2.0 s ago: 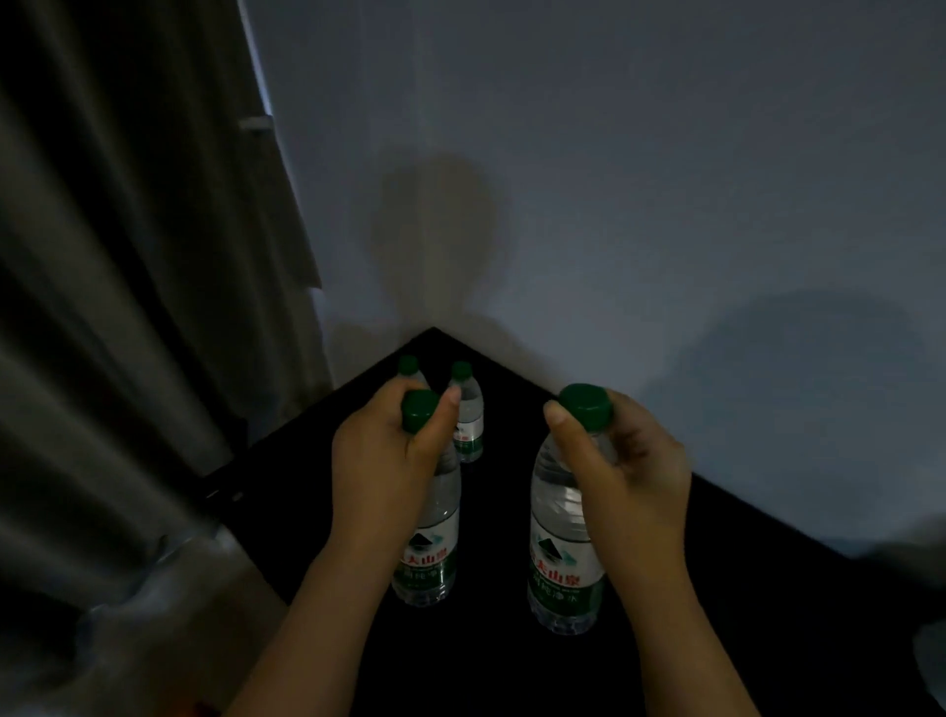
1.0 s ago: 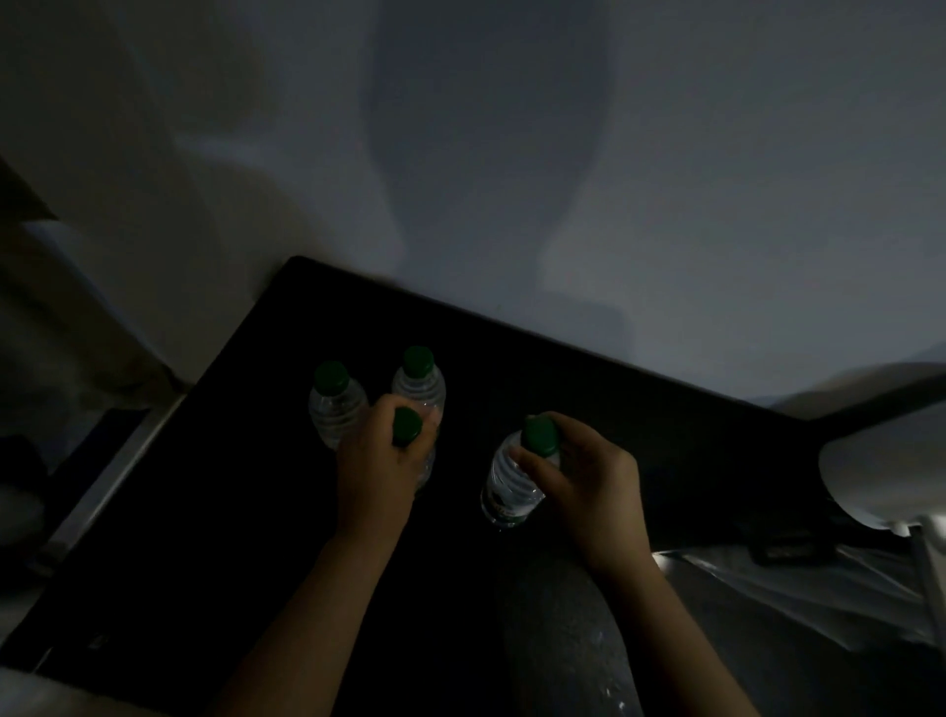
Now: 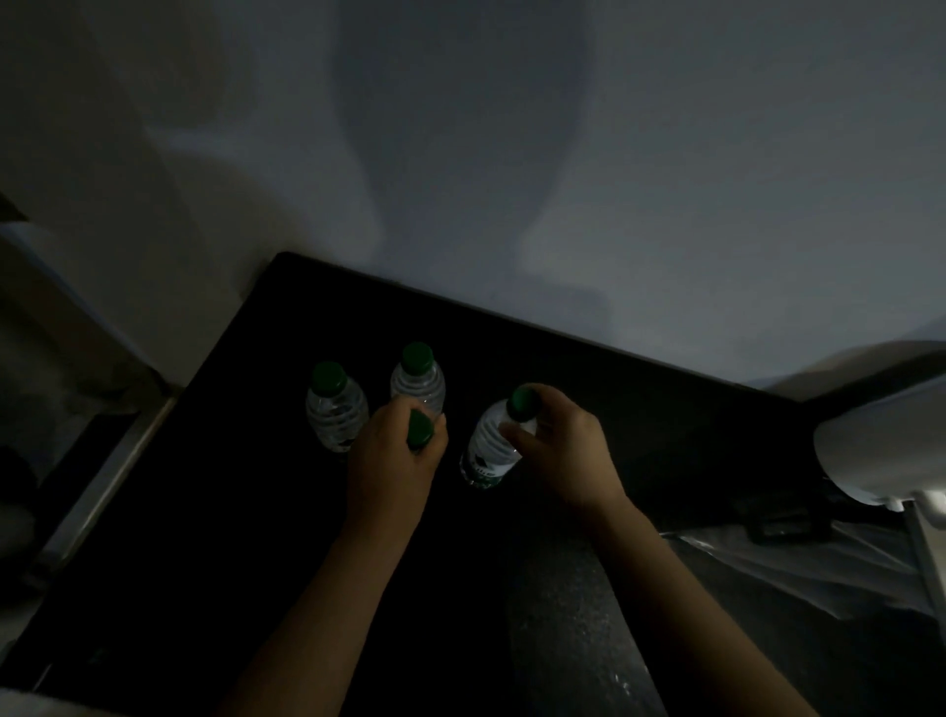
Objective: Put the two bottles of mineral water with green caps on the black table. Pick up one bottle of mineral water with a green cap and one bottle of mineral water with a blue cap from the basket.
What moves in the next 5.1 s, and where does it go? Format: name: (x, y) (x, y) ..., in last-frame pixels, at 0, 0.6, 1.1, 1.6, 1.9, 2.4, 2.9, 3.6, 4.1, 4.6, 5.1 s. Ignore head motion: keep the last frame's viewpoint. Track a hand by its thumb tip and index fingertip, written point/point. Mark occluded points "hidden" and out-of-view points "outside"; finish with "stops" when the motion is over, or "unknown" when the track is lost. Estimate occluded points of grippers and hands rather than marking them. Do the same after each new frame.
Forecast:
green-capped water bottle: (418, 446) (393, 441) (393, 441) hidden hidden hidden hidden hidden hidden hidden hidden
green-capped water bottle: (494, 439) (515, 438) (515, 438) hidden hidden hidden hidden hidden hidden hidden hidden
left hand: (440, 418)/(427, 423) (568, 466)/(563, 441) outside outside outside outside outside outside outside outside outside
right hand: (505, 427)/(512, 385) (624, 543)/(625, 510) outside outside outside outside outside outside outside outside outside

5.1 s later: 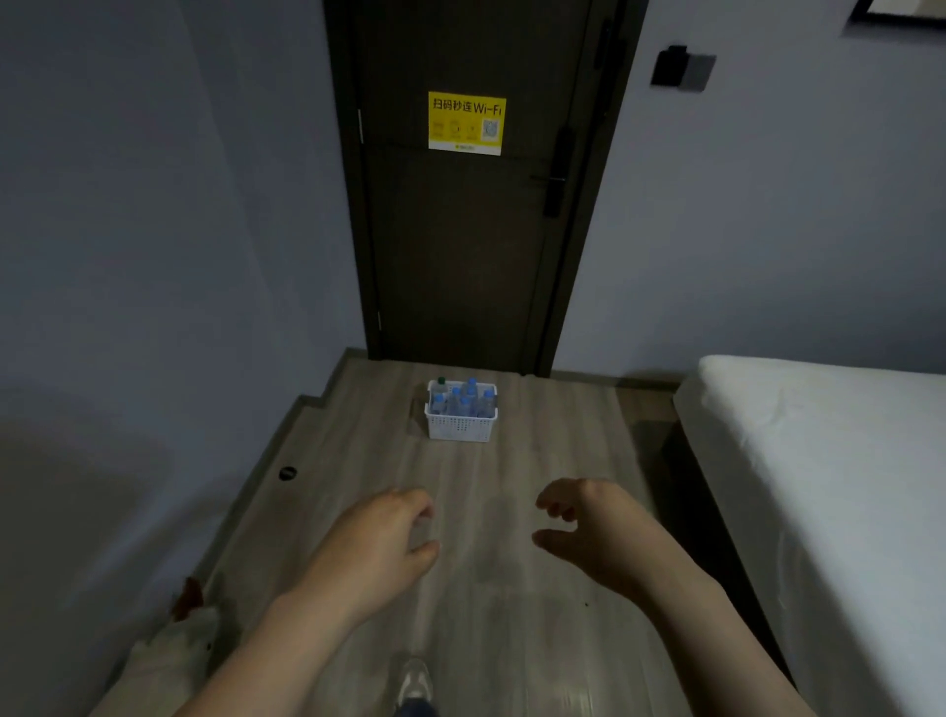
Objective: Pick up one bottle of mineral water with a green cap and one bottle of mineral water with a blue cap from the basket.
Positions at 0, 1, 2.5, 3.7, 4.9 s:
green-capped water bottle: (440, 392) (440, 392) (440, 392) (441, 389) (446, 365)
blue-capped water bottle: (470, 392) (470, 392) (470, 392) (468, 389) (466, 360)
left hand: (443, 536)/(439, 508) (465, 293)/(463, 287) (441, 278)/(438, 280) (444, 387)/(439, 378) (449, 355)/(447, 355)
right hand: (528, 534)/(527, 499) (513, 304)/(511, 296) (478, 282)/(480, 282) (467, 385)/(468, 377) (466, 349)/(466, 348)

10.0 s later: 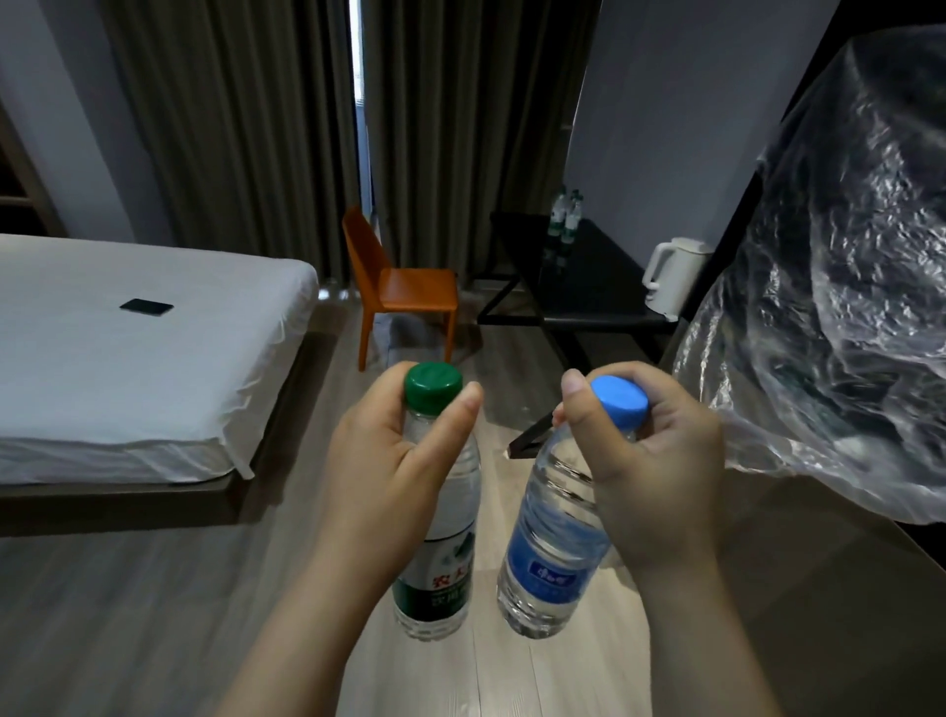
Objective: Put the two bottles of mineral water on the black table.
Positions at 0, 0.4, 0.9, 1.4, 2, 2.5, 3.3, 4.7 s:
green-capped water bottle: (438, 507) (487, 324) (492, 257) (467, 202) (491, 172) (485, 167) (490, 157) (533, 193)
blue-capped water bottle: (563, 512) (556, 320) (541, 260) (507, 206) (522, 173) (513, 168) (513, 166) (546, 193)
left hand: (472, 387)/(465, 407) (513, 246)/(506, 260) (507, 197)/(502, 214) (479, 161)/(476, 176) (500, 140)/(497, 151) (494, 140)/(491, 149) (500, 139)/(497, 146) (540, 185)/(540, 187)
right hand: (573, 374)/(571, 404) (562, 236)/(558, 261) (544, 198)/(542, 220) (511, 159)/(512, 176) (523, 137)/(524, 149) (513, 138)/(515, 149) (517, 141)/(517, 148) (548, 176)/(550, 180)

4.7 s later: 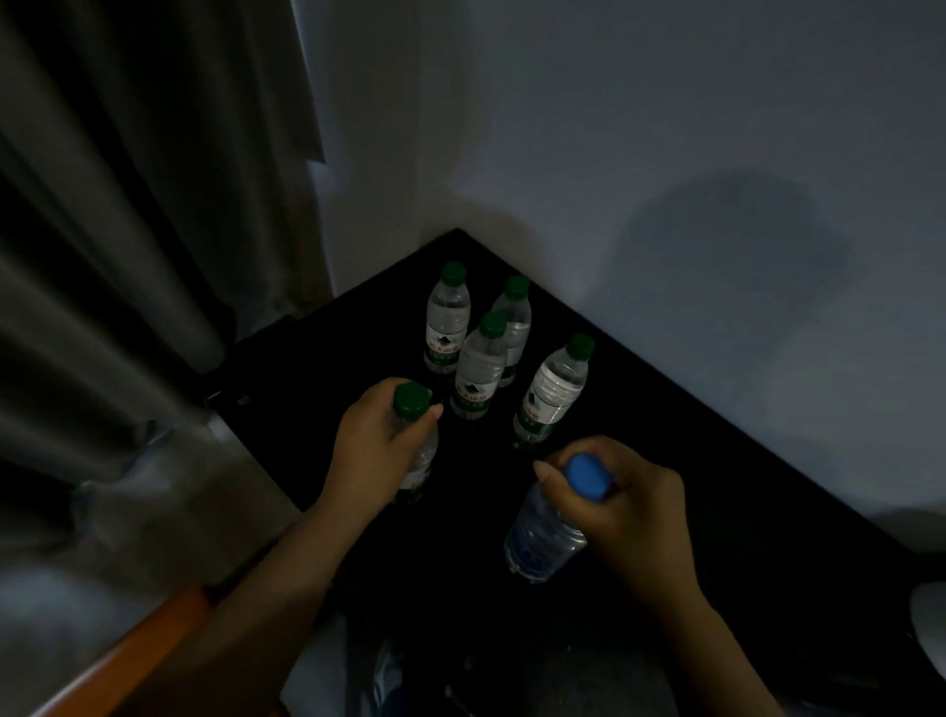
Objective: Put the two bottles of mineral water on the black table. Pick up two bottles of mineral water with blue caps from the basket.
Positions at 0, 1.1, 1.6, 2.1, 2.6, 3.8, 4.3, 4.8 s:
green-capped water bottle: (415, 442) (433, 356) (431, 356) (431, 357) (457, 380) (457, 380) hidden hidden
blue-capped water bottle: (551, 525) (523, 458) (507, 415) (507, 416) (516, 415) (516, 415) hidden hidden
left hand: (434, 405)/(427, 400) (447, 325)/(430, 328) (446, 325)/(429, 327) (446, 326)/(428, 324) (488, 354)/(485, 323) (732, 691)/(752, 678) outside unknown
right hand: (539, 467)/(556, 474) (516, 417)/(523, 415) (502, 372)/(512, 376) (502, 377)/(511, 370) (570, 458)/(574, 438) outside outside unknown

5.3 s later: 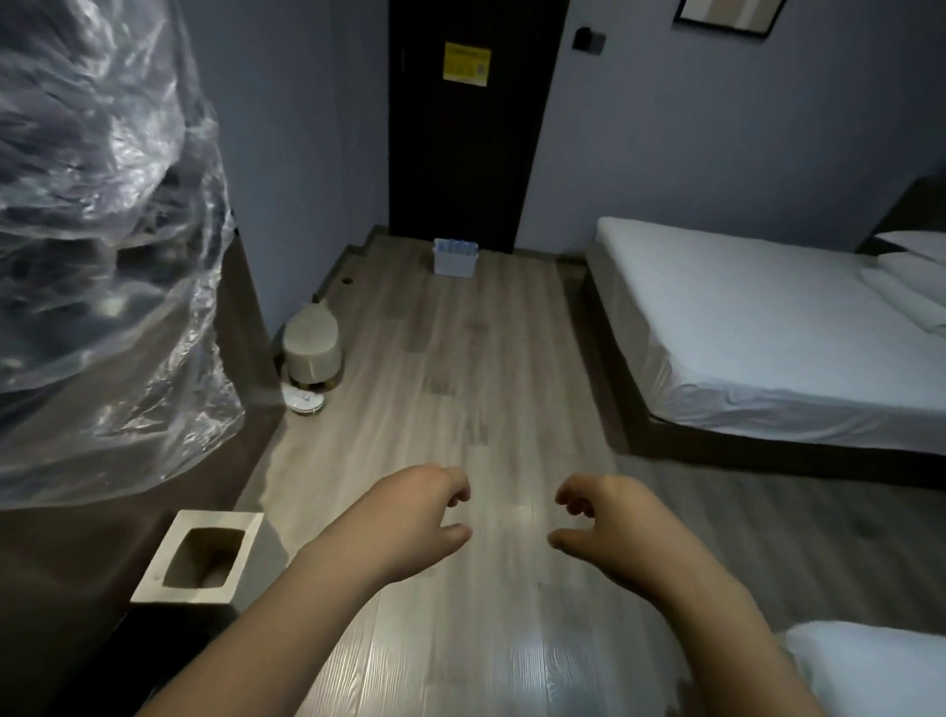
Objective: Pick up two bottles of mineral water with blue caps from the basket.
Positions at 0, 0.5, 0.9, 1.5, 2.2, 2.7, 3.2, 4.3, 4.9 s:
left hand: (474, 517)/(474, 487) (501, 331)/(499, 321) (520, 252)/(518, 246) (478, 192)/(477, 189) (473, 158)/(472, 158) (484, 147)/(482, 147) (478, 137)/(477, 136) (480, 138)/(478, 138) (464, 184)/(462, 186)
right hand: (547, 534)/(551, 494) (539, 341)/(542, 323) (553, 258)/(554, 246) (505, 201)/(507, 196) (494, 168)/(495, 165) (505, 153)/(506, 151) (498, 145)/(498, 144) (504, 143)/(503, 144) (485, 184)/(486, 186)

